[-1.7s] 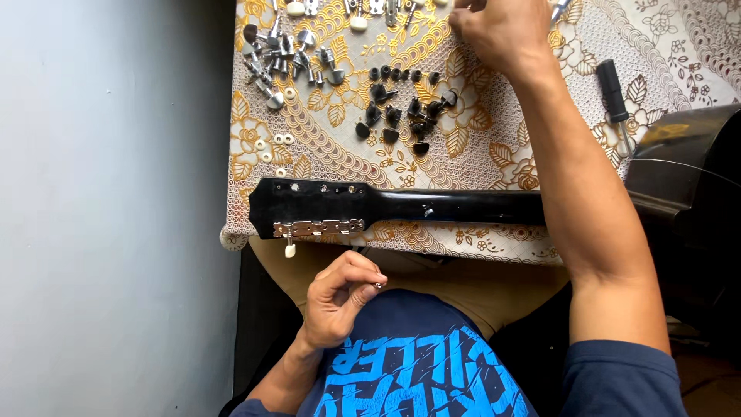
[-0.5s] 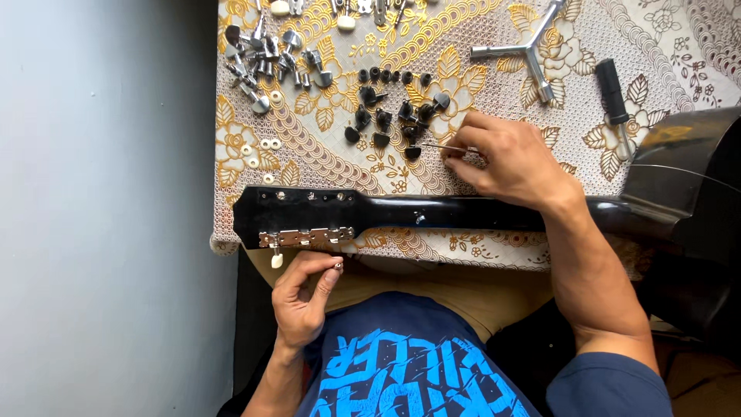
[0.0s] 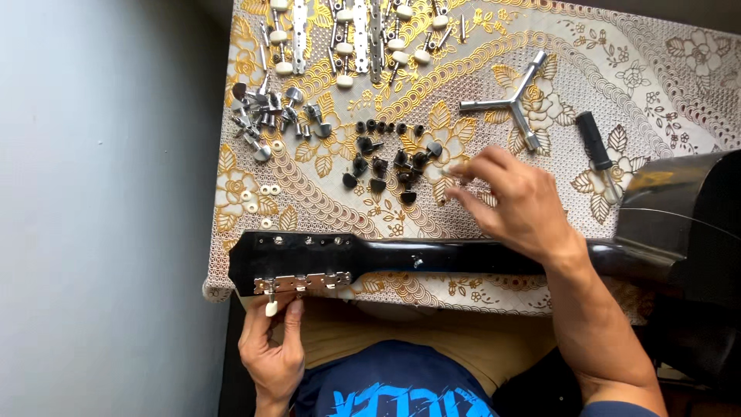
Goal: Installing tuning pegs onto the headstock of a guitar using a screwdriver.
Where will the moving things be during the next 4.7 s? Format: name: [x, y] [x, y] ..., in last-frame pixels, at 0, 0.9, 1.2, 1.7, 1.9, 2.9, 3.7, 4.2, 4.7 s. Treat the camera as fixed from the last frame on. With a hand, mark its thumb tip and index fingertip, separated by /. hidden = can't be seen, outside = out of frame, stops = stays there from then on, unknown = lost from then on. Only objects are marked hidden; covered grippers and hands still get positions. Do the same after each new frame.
black guitar: [500, 257] [506, 257] [505, 255] [503, 254] [506, 256] [507, 259] [538, 257] [505, 256] [506, 255]
small red and clear screwdriver: [465, 178] [353, 276] [350, 273] [351, 271] [353, 274] [349, 276] [429, 211] [474, 175] [471, 187]
left hand: [299, 305]/[298, 294] [276, 296]/[284, 291] [277, 296]/[286, 295] [281, 293]/[286, 286] [281, 292]/[276, 276] [299, 301]/[281, 278] [285, 281]/[278, 273] stops
right hand: [445, 198]/[456, 176] [345, 290]/[340, 229] [345, 287]/[340, 226] [343, 286]/[339, 227] [343, 286]/[340, 226] [343, 288]/[340, 230] [391, 235]/[384, 207] [462, 187]/[466, 170] [464, 200]/[468, 191]

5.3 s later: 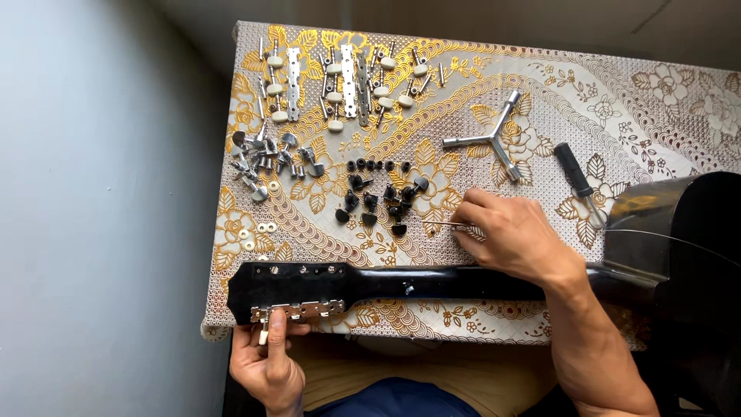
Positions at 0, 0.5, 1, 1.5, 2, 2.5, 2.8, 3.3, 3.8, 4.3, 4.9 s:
black guitar: [493, 283] [566, 282] [499, 282] [498, 283] [496, 287] [494, 287] [493, 286] [491, 285] [489, 287] [489, 286] [496, 289]
small red and clear screwdriver: [456, 225] [442, 259] [271, 347] [289, 337] [298, 341] [296, 350] [291, 338] [286, 318] [286, 337] [284, 330] [285, 357]
small tuner gear: [431, 232] [414, 249] hidden hidden hidden [268, 317] [271, 314] hidden hidden hidden hidden
left hand: [279, 312]/[270, 305] [280, 312]/[267, 302] [272, 317]/[266, 313] [275, 317]/[272, 311] [270, 337]/[265, 306] [270, 337]/[265, 304] [271, 335]/[265, 302] [282, 333]/[266, 304] [279, 335]/[270, 305] [277, 337]/[270, 306] [262, 336]/[273, 317]
right hand: [453, 234]/[459, 221] [417, 255]/[419, 245] [288, 324]/[280, 314] [298, 325]/[278, 311] [287, 326]/[276, 319] [273, 324]/[270, 319] [277, 319]/[274, 314] [280, 313]/[278, 310] [273, 321]/[271, 313] [269, 319]/[276, 310] [285, 319]/[273, 326]

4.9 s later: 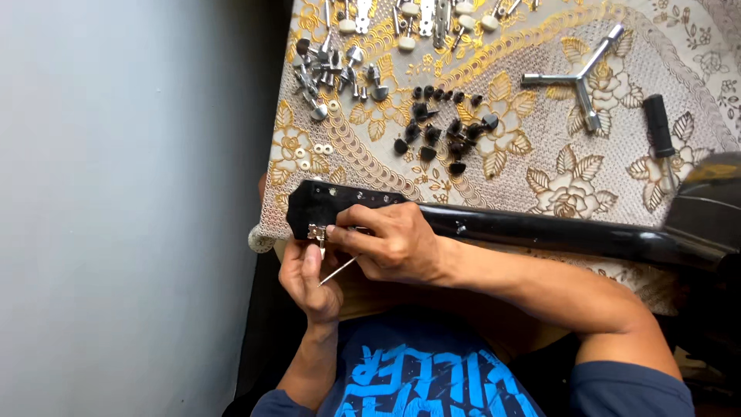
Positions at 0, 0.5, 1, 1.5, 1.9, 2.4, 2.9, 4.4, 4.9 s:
black guitar: [550, 234] [548, 238] [546, 240] [547, 232] [548, 233] [550, 234] [558, 237] [551, 237] [523, 233]
small red and clear screwdriver: [342, 268] [344, 286] [336, 274] [333, 254] [335, 252] [341, 245] [507, 139] [351, 242] [361, 237]
left hand: [313, 248]/[321, 233] [319, 240]/[321, 234] [322, 240]/[322, 232] [316, 228]/[315, 221] [316, 231]/[314, 224] [324, 230]/[317, 226] [325, 230]/[313, 211] [323, 231]/[317, 219] [323, 232]/[318, 212]
right hand: [344, 234]/[332, 238] [347, 249]/[342, 247] [344, 250]/[343, 250] [335, 237]/[341, 238] [336, 236]/[338, 241] [358, 236]/[340, 239] [501, 146]/[499, 136] [339, 245]/[345, 240] [330, 237]/[336, 237]

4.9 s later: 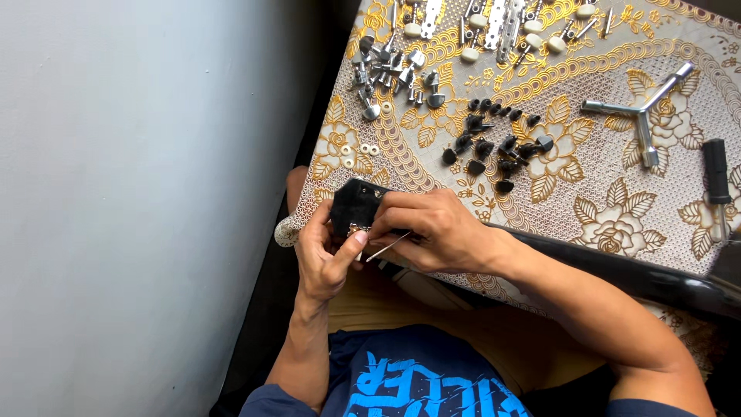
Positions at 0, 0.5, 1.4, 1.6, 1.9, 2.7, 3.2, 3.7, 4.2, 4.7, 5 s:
black guitar: [573, 262] [577, 262] [643, 276] [640, 274] [639, 276] [565, 260] [596, 266] [540, 252] [581, 261] [576, 257] [587, 261]
small red and clear screwdriver: [393, 243] [387, 246] [410, 221] [415, 233] [424, 206] [543, 214] stops
black-handled screwdriver: [717, 185] [717, 185] [717, 185] [717, 185] [717, 185] [717, 185] [708, 154] [534, 217] [424, 229] [413, 234] [405, 244]
right hand: [373, 238]/[379, 240] [372, 236]/[380, 236] [449, 236]/[424, 218] [438, 241]/[437, 232] [453, 232]/[449, 229] [556, 216]/[564, 204] [696, 170]/[734, 127] [553, 216]/[576, 200] [434, 236]/[444, 217] [424, 238]/[431, 220] [426, 248]/[402, 249]

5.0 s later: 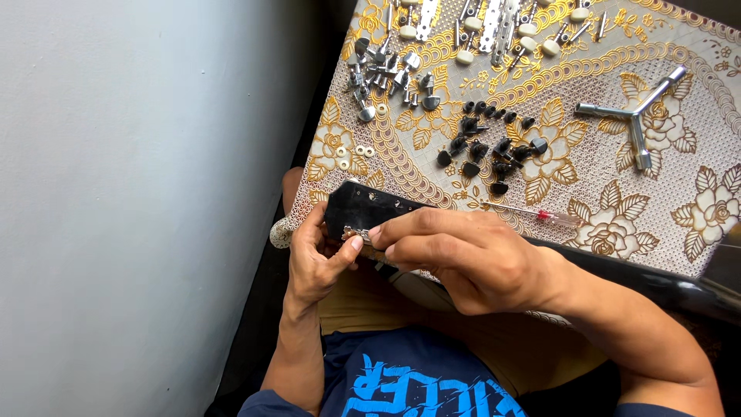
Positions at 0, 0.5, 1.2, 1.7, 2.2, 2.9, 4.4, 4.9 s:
black guitar: [581, 263] [577, 264] [567, 265] [562, 264] [566, 261] [563, 262] [592, 244] [589, 242]
black-handled screwdriver: [393, 245] [369, 263] [346, 256] [341, 249] [345, 253] [345, 250] [369, 194] [378, 185]
left hand: [361, 239]/[353, 215] [348, 229]/[351, 223] [347, 232]/[354, 214] [348, 231]/[353, 222] [347, 231]/[353, 222] [347, 231]/[351, 226] [363, 187]/[368, 188] [363, 185]/[369, 186]
right hand: [419, 251]/[395, 252] [402, 295]/[374, 287] [375, 301]/[389, 276] [360, 295]/[393, 275] [352, 311]/[407, 284] [373, 293]/[378, 278] [397, 229]/[407, 228] [397, 226]/[411, 227]

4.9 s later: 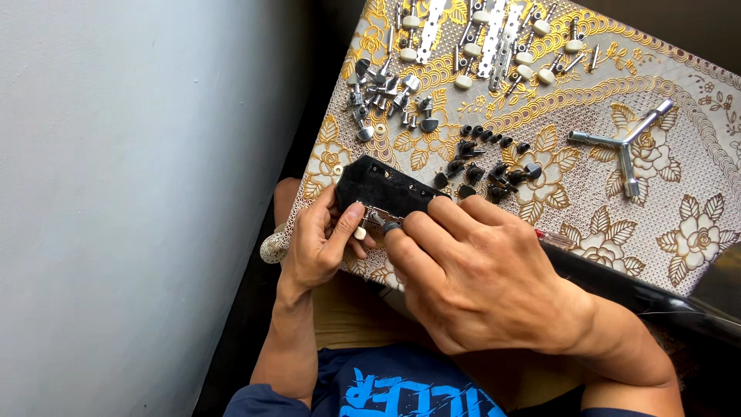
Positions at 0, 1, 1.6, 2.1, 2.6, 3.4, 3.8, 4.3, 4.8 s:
black guitar: [585, 273] [596, 282] [600, 285] [597, 283] [601, 284] [602, 286] [596, 282] [601, 283] [592, 285]
black-handled screwdriver: [391, 228] [389, 233] [391, 232] [390, 233] [391, 231] [391, 238] [383, 232] [389, 234] [376, 229]
right hand: [401, 258]/[414, 258] [397, 248]/[414, 252] [412, 255]/[416, 260] [392, 249]/[412, 258] [401, 249]/[419, 260] [372, 265]/[432, 261] [371, 257]/[407, 257] [366, 249]/[432, 254] [377, 255]/[415, 252]

